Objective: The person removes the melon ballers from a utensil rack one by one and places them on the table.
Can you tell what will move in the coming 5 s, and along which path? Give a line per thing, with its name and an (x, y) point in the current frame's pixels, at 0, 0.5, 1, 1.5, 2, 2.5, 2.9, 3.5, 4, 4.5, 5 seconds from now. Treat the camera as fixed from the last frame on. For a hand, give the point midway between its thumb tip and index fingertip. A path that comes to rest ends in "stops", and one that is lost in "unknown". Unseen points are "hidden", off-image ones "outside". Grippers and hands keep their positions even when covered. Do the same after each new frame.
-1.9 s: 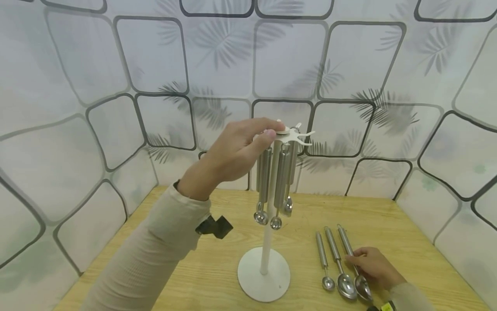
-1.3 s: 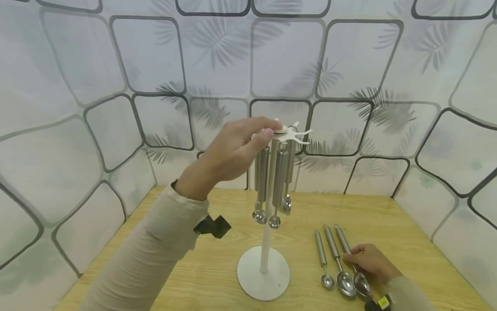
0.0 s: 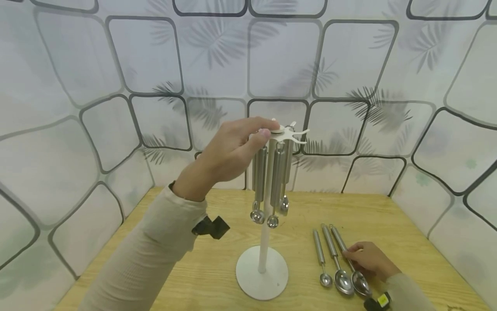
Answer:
oval steel melon baller: (287, 176) (287, 176) (287, 176) (287, 176) (287, 176) (287, 176) (288, 180) (290, 180) (299, 181) (315, 183) (322, 189)
right hand: (345, 253) (345, 235) (333, 219) (318, 205) (308, 196) (297, 185) (284, 191) (285, 196) (293, 194) (308, 197) (320, 201)

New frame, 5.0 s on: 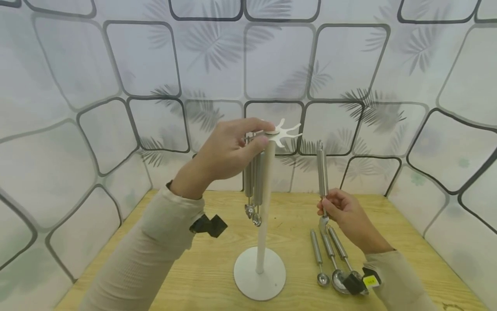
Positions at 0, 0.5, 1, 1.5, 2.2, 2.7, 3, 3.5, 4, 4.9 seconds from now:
oval steel melon baller: (323, 188) (334, 200) (345, 216) (354, 231) (365, 245) (366, 251) (363, 253) (359, 254) (356, 253) (355, 255)
right hand: (320, 201) (329, 206) (342, 218) (351, 226) (356, 238) (359, 244) (358, 245) (354, 247) stops

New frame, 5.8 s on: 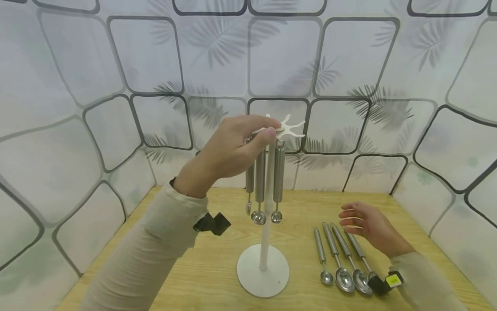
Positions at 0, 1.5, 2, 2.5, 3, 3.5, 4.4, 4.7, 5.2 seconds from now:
small steel melon baller: (279, 181) (284, 183) (286, 186) (289, 185) (306, 182) (318, 185) (345, 204) (350, 215) (359, 220)
right hand: (345, 206) (281, 193) (281, 202) (283, 203) (299, 198) (311, 200) (340, 214) (347, 222) (356, 226)

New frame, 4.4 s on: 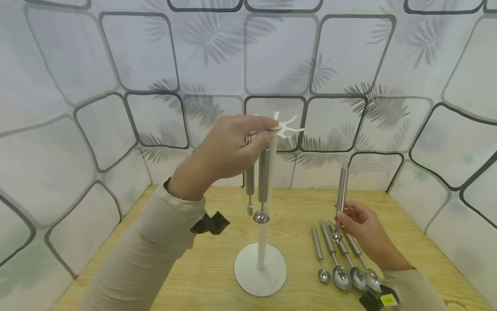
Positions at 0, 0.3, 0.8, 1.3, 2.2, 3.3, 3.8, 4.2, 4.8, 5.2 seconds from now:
small steel melon baller: (341, 202) (347, 213) (356, 218) (364, 223) (371, 237) hidden (372, 252) (370, 252) stops
right hand: (336, 212) (344, 220) (353, 224) (362, 228) (368, 242) unknown

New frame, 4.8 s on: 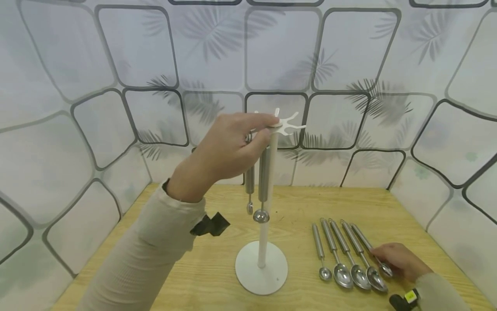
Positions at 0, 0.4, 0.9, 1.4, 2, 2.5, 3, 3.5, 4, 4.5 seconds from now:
round steel melon baller: (264, 180) (264, 180) (264, 180) (264, 180) (264, 180) (264, 180) (264, 180) (264, 180) (291, 183) (295, 184)
left hand: (273, 127) (274, 128) (275, 130) (276, 129) (282, 132) (288, 135) (289, 133) (283, 132) (283, 131) (282, 127)

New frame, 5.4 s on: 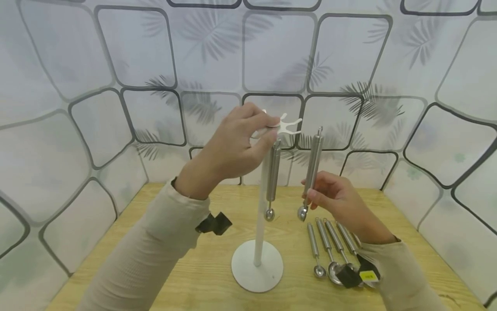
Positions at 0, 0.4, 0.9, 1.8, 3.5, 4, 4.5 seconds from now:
round steel melon baller: (311, 175) (325, 177) (346, 185) (368, 212) (375, 250) stops
right hand: (305, 190) (320, 191) (342, 192) (364, 216) (372, 251) (371, 251) (376, 241)

